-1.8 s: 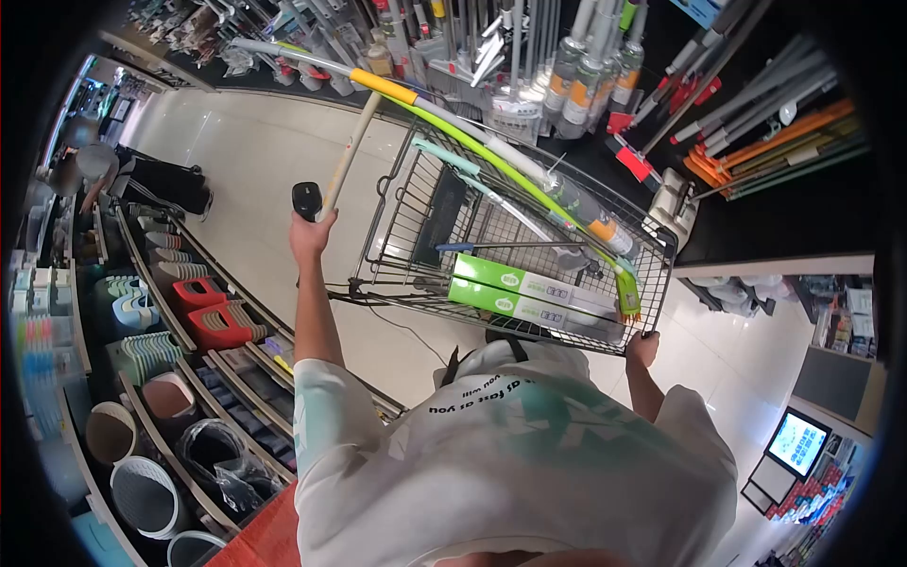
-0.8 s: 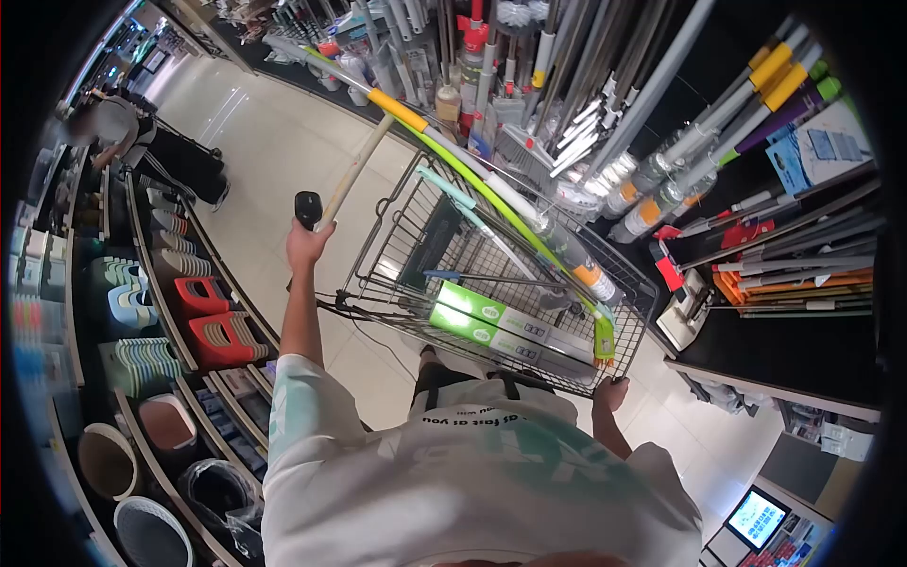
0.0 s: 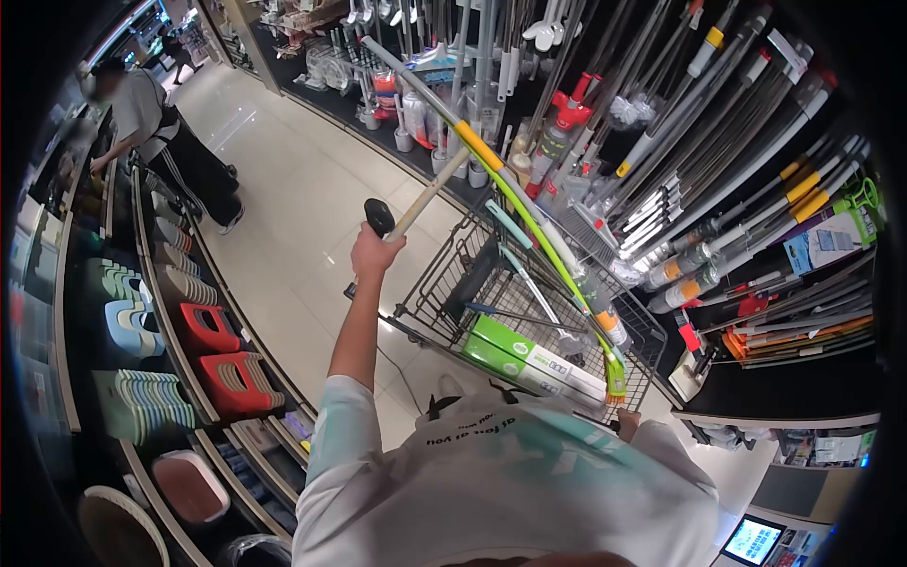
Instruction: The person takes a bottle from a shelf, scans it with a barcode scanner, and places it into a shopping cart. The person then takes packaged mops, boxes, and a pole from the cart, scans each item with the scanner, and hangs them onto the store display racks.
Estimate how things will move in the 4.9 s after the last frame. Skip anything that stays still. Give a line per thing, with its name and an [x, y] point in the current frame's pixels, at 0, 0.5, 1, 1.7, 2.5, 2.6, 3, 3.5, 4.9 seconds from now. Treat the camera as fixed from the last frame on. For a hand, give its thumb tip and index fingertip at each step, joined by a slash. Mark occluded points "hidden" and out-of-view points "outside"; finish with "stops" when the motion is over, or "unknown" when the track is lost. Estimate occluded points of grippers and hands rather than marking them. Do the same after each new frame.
wire shopping cart: [522, 301] [488, 257] [444, 212] [388, 172] [348, 144] [344, 144] [345, 143] [345, 136] [337, 139]
black barcode scanner: [378, 217] [350, 160] [309, 126] [261, 114] [253, 98] [255, 98] [266, 99] [271, 101] [261, 95]
left hand: [403, 241]/[374, 233] [372, 183]/[344, 176] [327, 143]/[303, 140] [277, 125]/[259, 124] [264, 107]/[250, 108] [265, 107]/[252, 108] [275, 107]/[261, 109] [279, 108]/[267, 109] [269, 103]/[261, 101]
right hand: [619, 410]/[630, 415] [597, 377]/[607, 385] [569, 339]/[567, 342] [523, 295]/[520, 302] [468, 250]/[483, 262] [456, 248]/[476, 255] [445, 233]/[465, 241] [438, 226]/[451, 229] [415, 236]/[420, 238]

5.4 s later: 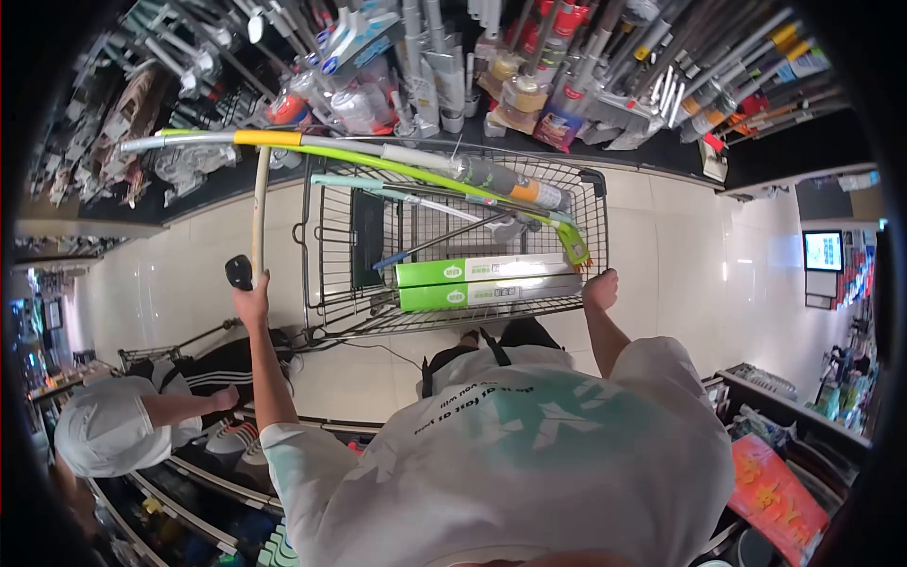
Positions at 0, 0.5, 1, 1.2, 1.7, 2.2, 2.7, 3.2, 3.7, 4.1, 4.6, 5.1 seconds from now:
wire shopping cart: [446, 238] [544, 239] [627, 202] [646, 191] [688, 197] [731, 202] [762, 204] [777, 197] [791, 197] [804, 205] [811, 211] [811, 215]
black barcode scanner: [240, 272] [294, 239] [425, 162] [467, 143] [548, 149] [649, 157] [703, 158] [732, 147] [755, 147] [785, 170] [795, 186] [797, 197]
left hand: [264, 272]/[246, 272] [333, 244]/[302, 236] [460, 176]/[425, 165] [492, 162]/[461, 150] [569, 168]/[550, 156] [658, 172]/[646, 166] [708, 173]/[699, 162] [735, 163]/[729, 149] [758, 162]/[754, 148] [787, 181]/[783, 172] [797, 197]/[794, 190] [798, 207]/[797, 200]
right hand: [599, 277]/[605, 275] [658, 270]/[672, 270] [673, 249]/[672, 252] [684, 239]/[682, 243] [720, 246]/[719, 249] [750, 252]/[748, 253] [774, 251]/[772, 253] [788, 239]/[786, 241] [799, 240]/[797, 241] [807, 246]/[805, 248] [814, 249]/[813, 251] [815, 243]/[813, 245]

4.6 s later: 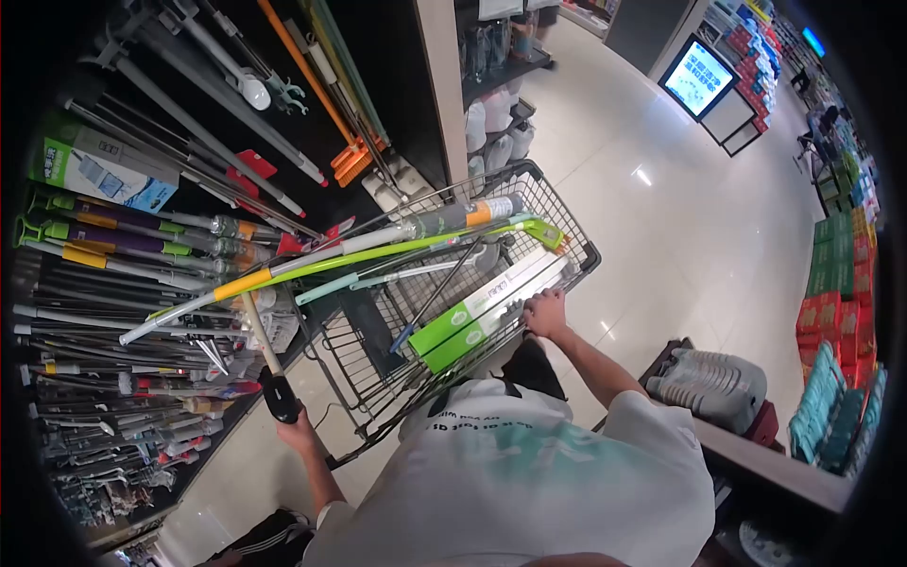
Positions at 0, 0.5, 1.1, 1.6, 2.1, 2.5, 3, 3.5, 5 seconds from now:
wire shopping cart: [432, 295] [469, 266] [465, 265] [462, 265] [459, 268] [464, 274] [461, 283] [456, 295] [466, 290]
black barcode scanner: [281, 398] [312, 390] [327, 377] [327, 381] [329, 382] [326, 386] [333, 372] [470, 320] [311, 373]
clear blue-tinted bottle: [497, 43] [497, 43] [497, 43] [496, 67] [496, 67] [502, 83] [534, 187] [503, 256] [510, 242]
left hand: [300, 403]/[285, 403] [329, 397]/[313, 396] [347, 387]/[327, 385] [345, 390]/[327, 389] [347, 389]/[329, 389] [343, 391]/[325, 390] [348, 381]/[329, 374] [457, 341]/[455, 310] [331, 369]/[311, 379]
right hand: [526, 312]/[531, 311] [544, 275]/[547, 277] [494, 69]/[493, 49] [482, 63]/[492, 51] [489, 66]/[505, 57] [522, 77]/[541, 64] [566, 174]/[548, 177] [517, 222]/[498, 232] [523, 242]/[525, 222]

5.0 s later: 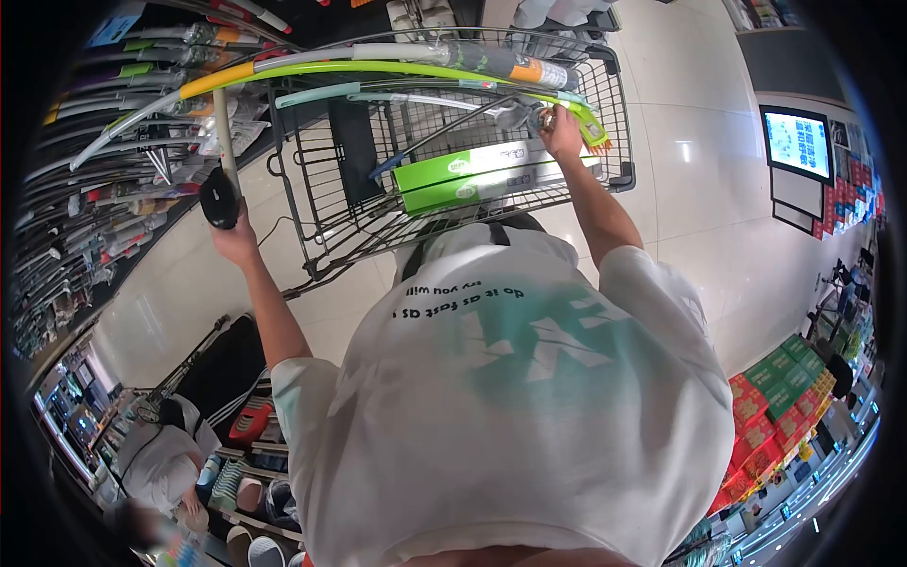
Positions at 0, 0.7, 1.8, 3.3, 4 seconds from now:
wire shopping cart: [439, 149] [449, 141] [453, 137] [401, 151] [387, 127]
black barcode scanner: [220, 198] [219, 200] [217, 215] [206, 228] [208, 220]
clear blue-tinted bottle: [530, 119] [505, 136] stops
left hand: [242, 198]/[219, 205] [244, 198]/[220, 206] [249, 209]/[227, 216] [235, 224]/[215, 234] [234, 214]/[214, 228]
right hand: [540, 128]/[554, 108] [605, 148]/[619, 134] [611, 158]/[631, 153] [600, 154]/[614, 152] [581, 134]/[597, 127]

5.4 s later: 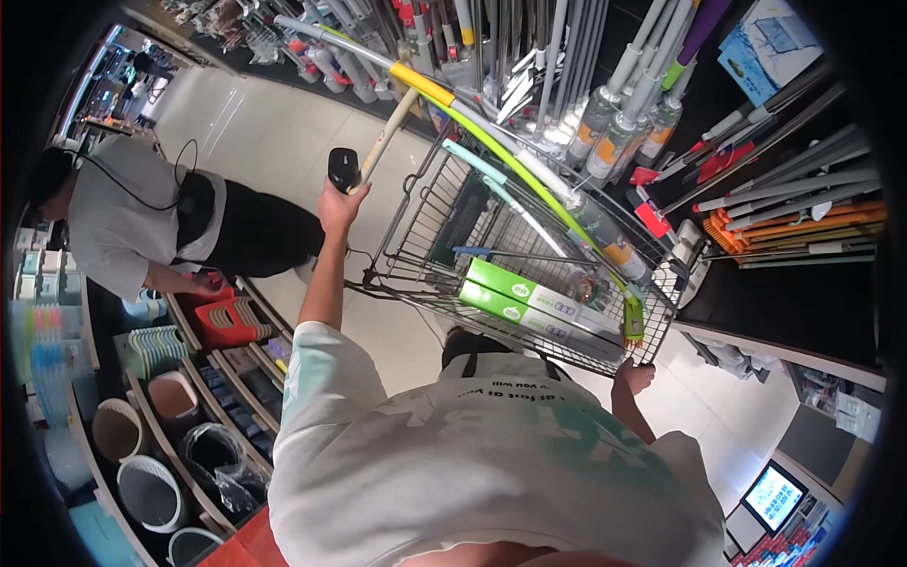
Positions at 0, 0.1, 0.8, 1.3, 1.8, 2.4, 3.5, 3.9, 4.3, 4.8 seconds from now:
wire shopping cart: [524, 258] [522, 253] [516, 238] [508, 225] [499, 224] [481, 198] [433, 157] stops
black barcode scanner: [343, 169] [345, 165] [349, 138] [340, 133] [339, 123] [345, 121] [358, 83] [373, 118] [377, 132] [358, 142]
packaged gray mop with yellow grip: [524, 159] [524, 159] [524, 159] [524, 159] [524, 159] [524, 159] [588, 71] [545, 9] [573, 96] [589, 232]
left hand: [369, 186]/[341, 180] [370, 182]/[343, 176] [369, 156]/[344, 152] [359, 150]/[336, 145] [358, 141]/[337, 136] [362, 136]/[345, 128] [356, 101]/[356, 85] [360, 141]/[373, 113] [359, 157]/[377, 131] [347, 166]/[356, 144]
right hand: [631, 360]/[646, 365] [631, 358]/[646, 363] [623, 344]/[640, 351] [616, 332]/[633, 342] [608, 335]/[627, 344] [528, 152]/[531, 145] [526, 66]/[538, 47] outside outside [818, 151]/[806, 156]

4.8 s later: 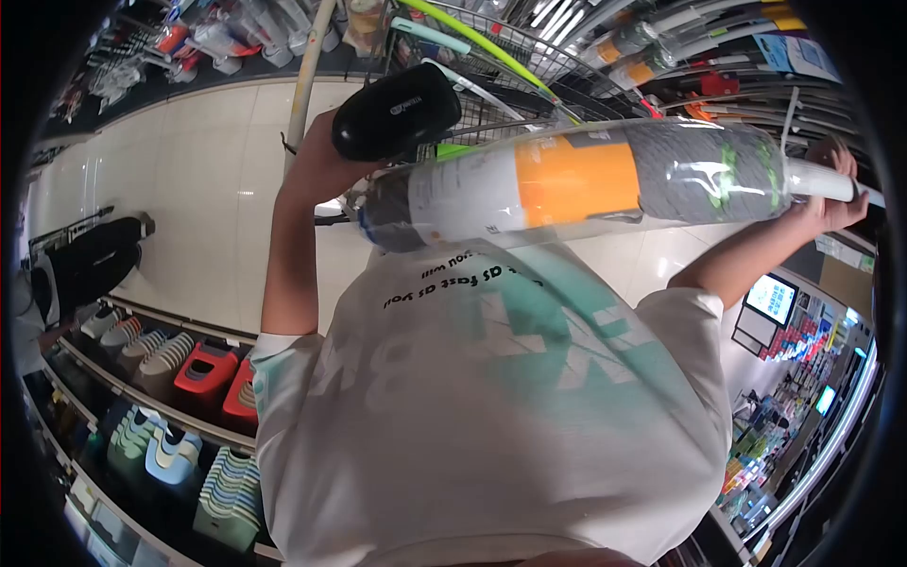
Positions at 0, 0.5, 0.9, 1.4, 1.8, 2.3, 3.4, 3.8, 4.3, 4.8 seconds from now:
wire shopping cart: [475, 99] [475, 99] [475, 99] [475, 99] [475, 99] [475, 99] [519, 127] [524, 122] stops
black barcode scanner: [397, 113] [352, 132] [382, 150] [423, 169] [447, 178] [410, 148] [263, 120] stops
packaged gray mop with yellow grip: [680, 173] [658, 157] [670, 164] [667, 195] [674, 198] [720, 201] [805, 78] [784, 70] [790, 71] [799, 77]
left hand: [394, 156]/[391, 116] [360, 166]/[356, 129] [380, 187]/[378, 148] [415, 200]/[419, 165] [430, 204]/[436, 174] [396, 181]/[400, 143] [297, 136]/[267, 132] stops
right hand: [863, 197]/[853, 186] [827, 186]/[820, 176] [832, 232]/[834, 214] [835, 246]/[831, 231] [838, 249]/[835, 235] [853, 255]/[849, 244] unknown

